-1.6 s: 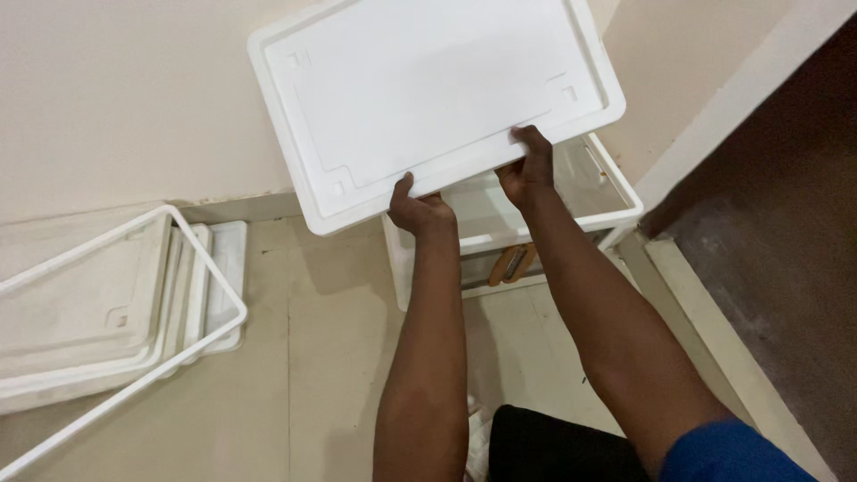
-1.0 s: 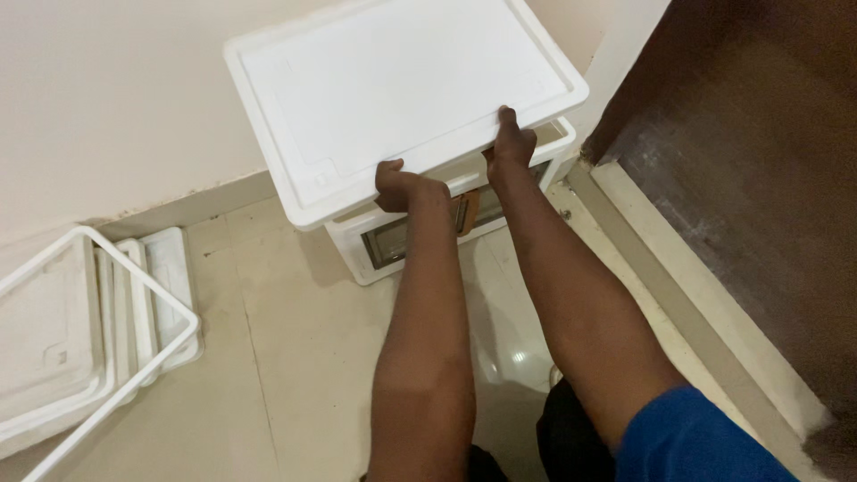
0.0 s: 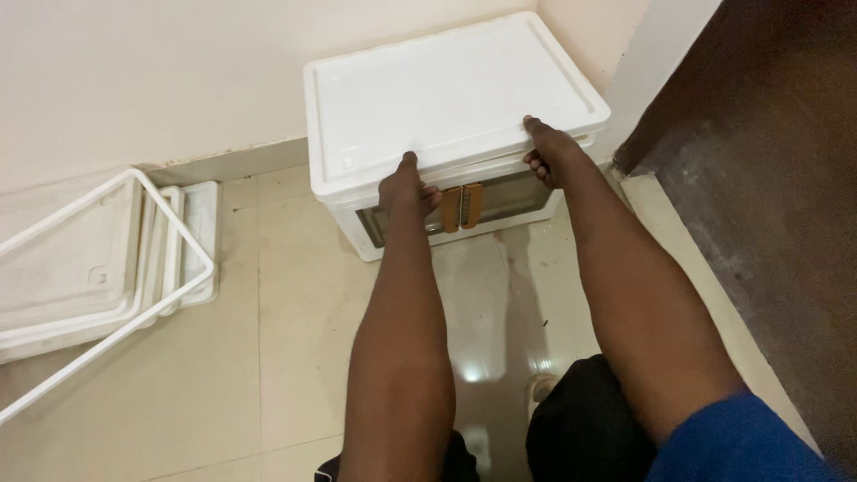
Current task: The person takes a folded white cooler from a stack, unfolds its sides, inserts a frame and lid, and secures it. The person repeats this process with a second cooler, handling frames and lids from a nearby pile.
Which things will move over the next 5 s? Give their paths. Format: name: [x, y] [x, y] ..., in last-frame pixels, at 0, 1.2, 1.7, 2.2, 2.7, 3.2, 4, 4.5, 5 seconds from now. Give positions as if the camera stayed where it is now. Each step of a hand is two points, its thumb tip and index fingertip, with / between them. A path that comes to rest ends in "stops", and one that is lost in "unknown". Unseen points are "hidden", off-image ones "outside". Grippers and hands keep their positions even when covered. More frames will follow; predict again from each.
left hand: [410, 155]/[418, 177] [409, 169]/[417, 174] [445, 181]/[445, 165] [441, 188]/[445, 174] [402, 155]/[374, 157] [395, 150]/[372, 150] [124, 133]/[151, 123] outside outside
right hand: [528, 117]/[529, 157] [495, 134]/[495, 141] [467, 174]/[462, 158] [466, 180]/[467, 164] [520, 139]/[547, 117] [506, 136]/[537, 108] [273, 85]/[286, 77] outside/[9, 106] outside

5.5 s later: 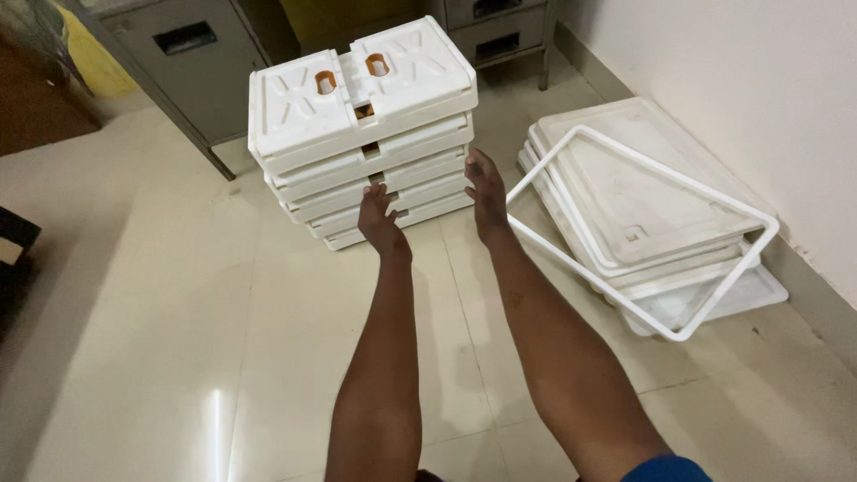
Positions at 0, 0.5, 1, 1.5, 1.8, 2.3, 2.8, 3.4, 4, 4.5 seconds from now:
white folding cooler with orange handles: [356, 87] [356, 87] [356, 87] [356, 87] [371, 87] [375, 85] [376, 102] [367, 102] [377, 101] [405, 98]
left hand: [366, 193]/[376, 185] [353, 175]/[369, 172] [350, 172]/[362, 169] [334, 168]/[349, 167] [310, 157]/[335, 157] [321, 147]/[340, 152] [317, 136]/[329, 145] [300, 136]/[315, 147] [323, 129]/[317, 148] [340, 125]/[339, 134]
right hand: [470, 165]/[470, 153] [470, 176]/[470, 161] [432, 179]/[445, 166] [403, 138]/[410, 148] [412, 110]/[410, 138] [413, 114]/[403, 137] [410, 117]/[411, 134] [395, 116]/[409, 127] [406, 115]/[420, 125] [425, 110]/[443, 117]

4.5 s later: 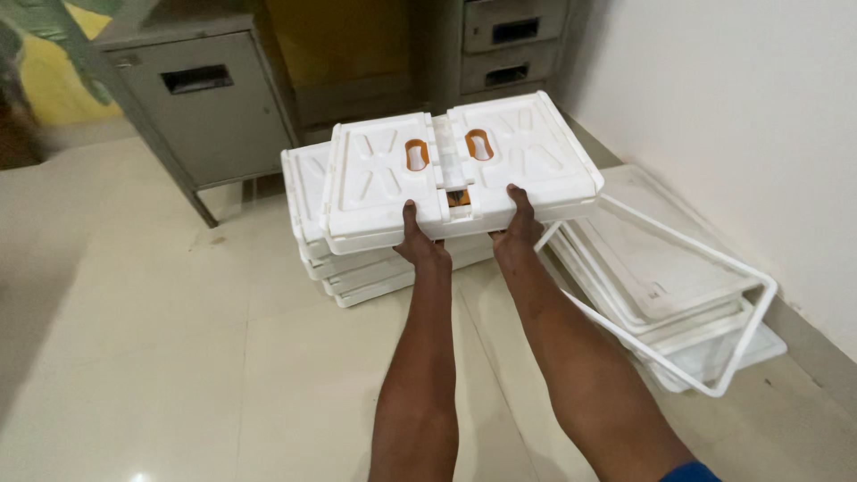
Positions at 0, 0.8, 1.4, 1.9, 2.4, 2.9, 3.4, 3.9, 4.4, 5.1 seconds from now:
white folding cooler with orange handles: [455, 163] [623, 187] [751, 245] outside outside outside outside outside outside outside
left hand: [411, 200]/[397, 206] [561, 219]/[539, 211] [671, 275]/[640, 262] [815, 336]/[753, 318] outside/[848, 376] outside outside outside outside outside
right hand: [505, 185]/[512, 189] [693, 250]/[694, 251] [846, 335]/[841, 334] outside outside outside outside outside outside outside

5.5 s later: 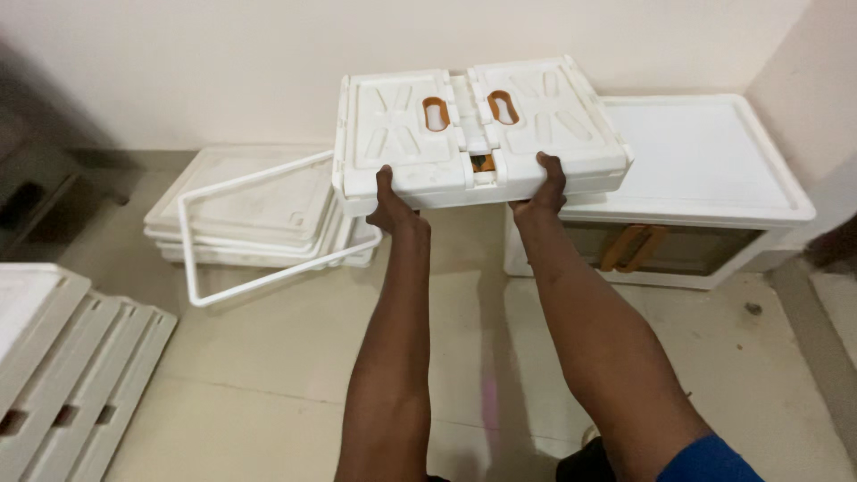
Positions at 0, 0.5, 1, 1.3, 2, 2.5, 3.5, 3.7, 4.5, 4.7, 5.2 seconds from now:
white folding cooler with orange handles: [475, 130] [332, 170] [187, 224] [155, 227] [153, 268] [162, 320] [131, 442] [135, 433] [146, 434] [153, 439] [149, 444]
left hand: [390, 166]/[375, 190] [257, 229]/[271, 251] [135, 296]/[164, 330] [113, 314]/[145, 347] [130, 374]/[166, 405] [149, 434]/[146, 447] outside outside outside outside outside
right hand: [541, 156]/[542, 161] [416, 186]/[425, 179] [305, 215]/[315, 205] [281, 212]/[288, 204] [264, 242]/[263, 238] [278, 297]/[272, 294] [239, 396]/[247, 372] [243, 390]/[248, 375] [252, 394]/[262, 393] [255, 401]/[268, 400] [237, 415]/[252, 420]

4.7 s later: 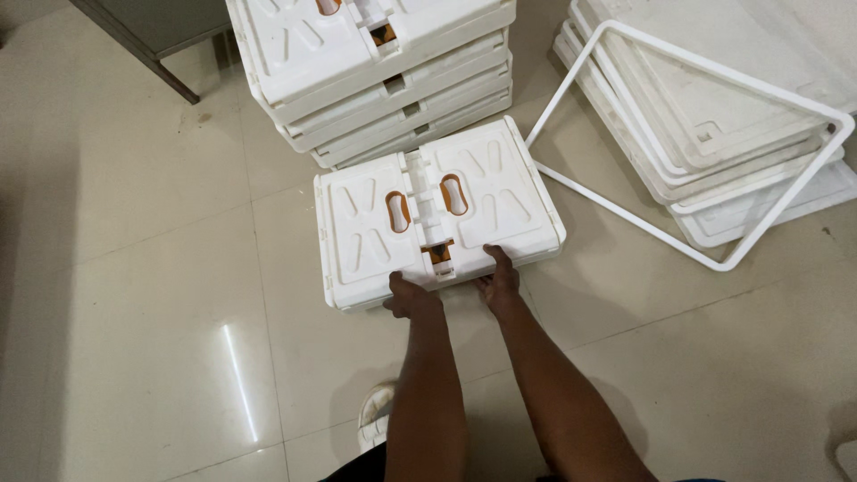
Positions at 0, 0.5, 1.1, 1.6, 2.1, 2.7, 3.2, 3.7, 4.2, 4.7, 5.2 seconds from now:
white folding cooler with orange handles: [434, 213] [430, 213] [423, 200] [423, 200] [434, 200] [426, 211] [425, 226] [415, 254] [434, 255] [429, 253] [416, 257]
left hand: [396, 273]/[396, 290] [402, 271]/[408, 288] [364, 224]/[367, 234] [394, 189]/[399, 198] [438, 215]/[432, 215] [423, 208]/[415, 215] [389, 212]/[371, 210] [330, 220]/[321, 215] [333, 214]/[324, 218] [326, 201]/[320, 186] [326, 208]/[310, 192]
right hand: [488, 248]/[489, 252] [469, 242]/[469, 251] [449, 165]/[452, 173] [444, 187]/[447, 196] [454, 208]/[467, 202] [451, 209]/[468, 183] [486, 189]/[514, 163] [522, 179]/[536, 164] [590, 177]/[604, 169] [588, 177]/[601, 143] [573, 178]/[579, 146]

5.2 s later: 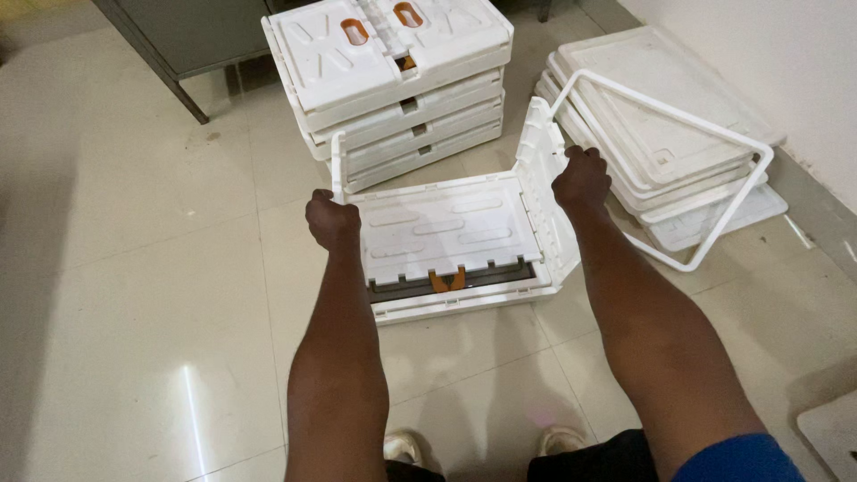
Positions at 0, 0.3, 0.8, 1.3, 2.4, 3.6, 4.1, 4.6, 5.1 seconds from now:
left hand: [345, 212]/[330, 198] [342, 211]/[329, 196] [338, 209]/[334, 207] [342, 207]/[335, 201] [357, 207]/[343, 203] [365, 205]/[332, 194] [370, 203]/[317, 187] [367, 199]/[315, 186] [369, 197]/[327, 179]
right hand: [567, 179]/[569, 153] [562, 170]/[571, 153] [564, 173]/[567, 152] [571, 167]/[573, 151] [567, 163]/[581, 165] [559, 172]/[573, 168] [558, 180]/[560, 173] [551, 178]/[557, 169] [536, 180]/[541, 168]

